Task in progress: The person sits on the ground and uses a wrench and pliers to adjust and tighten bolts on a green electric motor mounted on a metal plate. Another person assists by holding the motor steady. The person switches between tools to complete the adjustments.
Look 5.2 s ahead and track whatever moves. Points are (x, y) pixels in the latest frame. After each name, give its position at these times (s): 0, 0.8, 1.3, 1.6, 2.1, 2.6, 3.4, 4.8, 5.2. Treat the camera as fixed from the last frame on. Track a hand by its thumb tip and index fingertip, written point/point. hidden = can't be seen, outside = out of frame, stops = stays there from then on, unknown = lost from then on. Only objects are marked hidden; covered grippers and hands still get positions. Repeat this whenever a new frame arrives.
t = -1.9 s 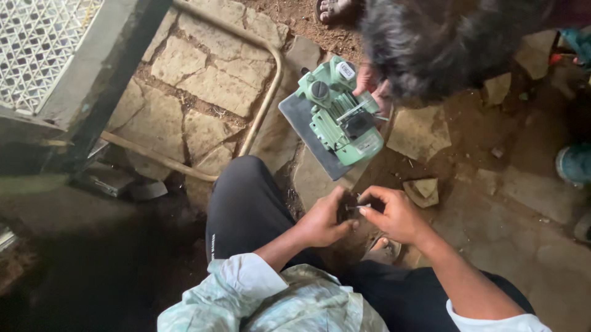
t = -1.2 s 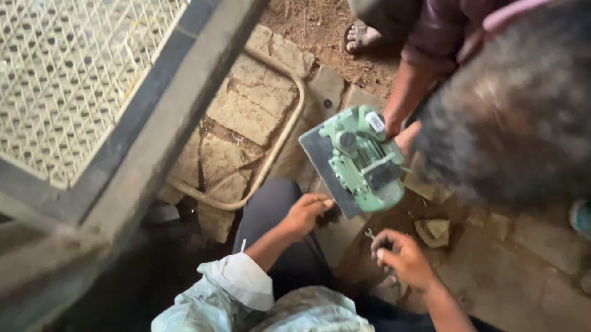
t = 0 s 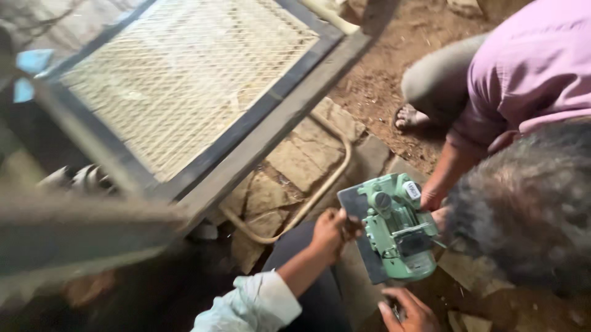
small metal bolt: (398, 311) (383, 300) (372, 292) (367, 287) (365, 305) (360, 299) hidden hidden hidden
left hand: (341, 209)/(347, 215) (361, 259)/(366, 260) (364, 280)/(365, 281) (361, 283)/(364, 281) (367, 302)/(374, 295) (362, 293)/(368, 294) (353, 219)/(357, 213) (365, 216)/(372, 211) (369, 220)/(377, 223)
right hand: (383, 306)/(387, 293) (368, 298)/(379, 292) (367, 294)/(373, 287) (364, 298)/(367, 290) (361, 322)/(358, 291) (357, 307)/(364, 302) outside/(451, 321) outside outside

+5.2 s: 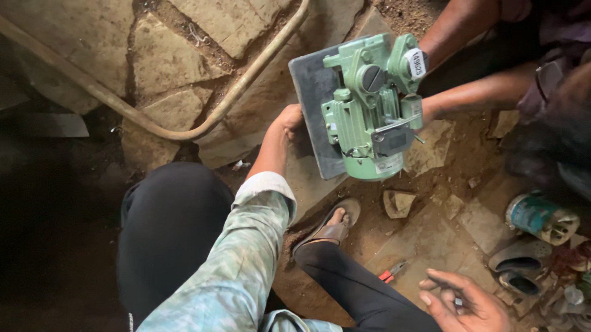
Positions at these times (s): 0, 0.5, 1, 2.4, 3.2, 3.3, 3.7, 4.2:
small metal nut: (458, 302) (444, 294) hidden hidden hidden hidden hidden hidden
right hand: (425, 294)/(432, 272) (411, 289)/(417, 265) (371, 214)/(385, 191) (343, 94)/(373, 61) (337, 97)/(365, 62) stops

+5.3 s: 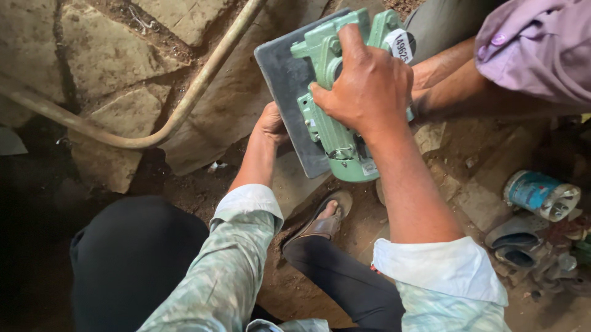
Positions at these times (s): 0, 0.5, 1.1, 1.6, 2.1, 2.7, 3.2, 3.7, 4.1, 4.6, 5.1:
small metal bolt: hidden hidden hidden hidden hidden hidden hidden hidden (259, 91) (272, 105) hidden
left hand: (302, 86)/(317, 84) (302, 91)/(319, 90) (305, 86)/(324, 88) (294, 79)/(317, 89) (302, 90)/(318, 97) (248, 59)/(283, 59) (273, 40)/(298, 37) (270, 65)/(278, 60) (259, 94)/(260, 82) (268, 96)/(257, 92) (285, 78)/(292, 84)
right hand: (314, 86)/(344, 41) (315, 85)/(347, 38) (318, 85)/(347, 38) (315, 83)/(341, 35) (309, 66)/(345, 25) (312, 70)/(348, 34) (312, 71)/(349, 35) (314, 70)/(348, 31) (316, 70)/(352, 36) (311, 66)/(346, 32) (312, 72)/(346, 38)

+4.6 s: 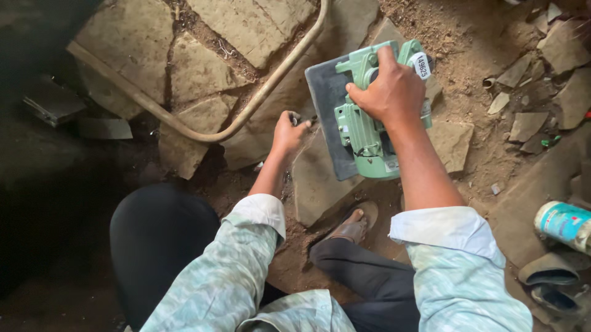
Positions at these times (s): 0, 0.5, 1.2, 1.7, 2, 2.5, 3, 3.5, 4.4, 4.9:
left hand: (309, 112)/(300, 109) (324, 98)/(329, 104) (339, 104)/(351, 108) (337, 104)/(347, 106) (334, 102)/(348, 100) (338, 103)/(348, 104) (335, 104)/(345, 108) (336, 101)/(350, 109) (299, 76)/(351, 83) (317, 80)/(352, 86)
right hand: (348, 85)/(378, 60) (349, 90)/(378, 64) (349, 90)/(377, 60) (346, 91)/(374, 58) (349, 93)/(373, 59) (347, 91)/(374, 55) (346, 92)/(375, 59) (348, 91)/(372, 68) (346, 87)/(372, 70) (347, 90)/(369, 73)

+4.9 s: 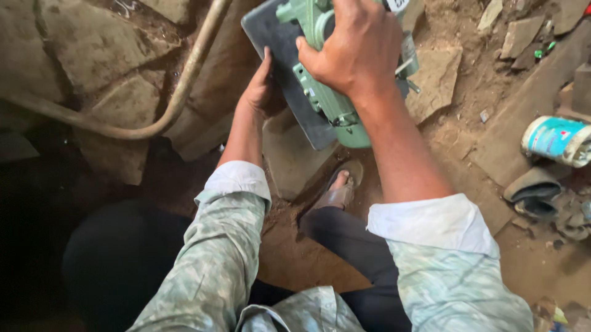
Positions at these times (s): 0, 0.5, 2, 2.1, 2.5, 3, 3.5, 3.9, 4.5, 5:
green electric motor on metal plate: (331, 60) (329, 62) (355, 48) (352, 53) (354, 51) (351, 47) (349, 48) (350, 43) (351, 42) (348, 46)
left hand: (263, 28)/(311, 26) (241, 26)/(301, 17) (302, 46)/(315, 50) (306, 46)/(319, 49) (308, 50)/(317, 51) (308, 45)/(320, 47) (307, 47)/(323, 41) (304, 47)/(317, 42) (305, 43)/(318, 37) (307, 49)/(311, 49)
right hand: (304, 38)/(330, 8) (306, 38)/(333, 8) (353, 207)/(333, 205) (354, 201)/(331, 198) (344, 175)/(335, 164) (350, 176)/(344, 163) (351, 173)/(349, 158) (350, 170)/(346, 156) (348, 140)/(338, 129) (296, 57)/(295, 61)

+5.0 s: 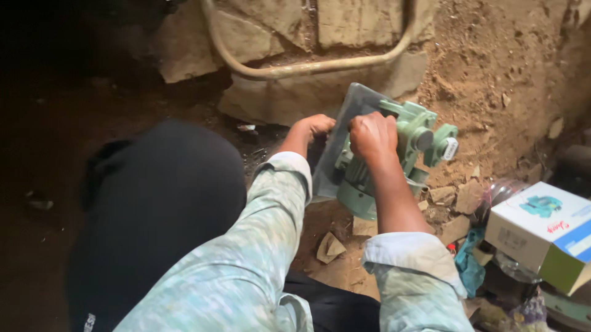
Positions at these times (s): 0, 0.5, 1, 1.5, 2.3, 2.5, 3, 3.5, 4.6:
right hand: (353, 129)/(349, 130) (351, 127)/(352, 133) (351, 130)/(355, 132) (350, 126)/(354, 128) (349, 126)/(352, 128) (348, 129)/(351, 131) (346, 115)/(353, 114) (344, 131)/(347, 129) (341, 136)/(348, 129)

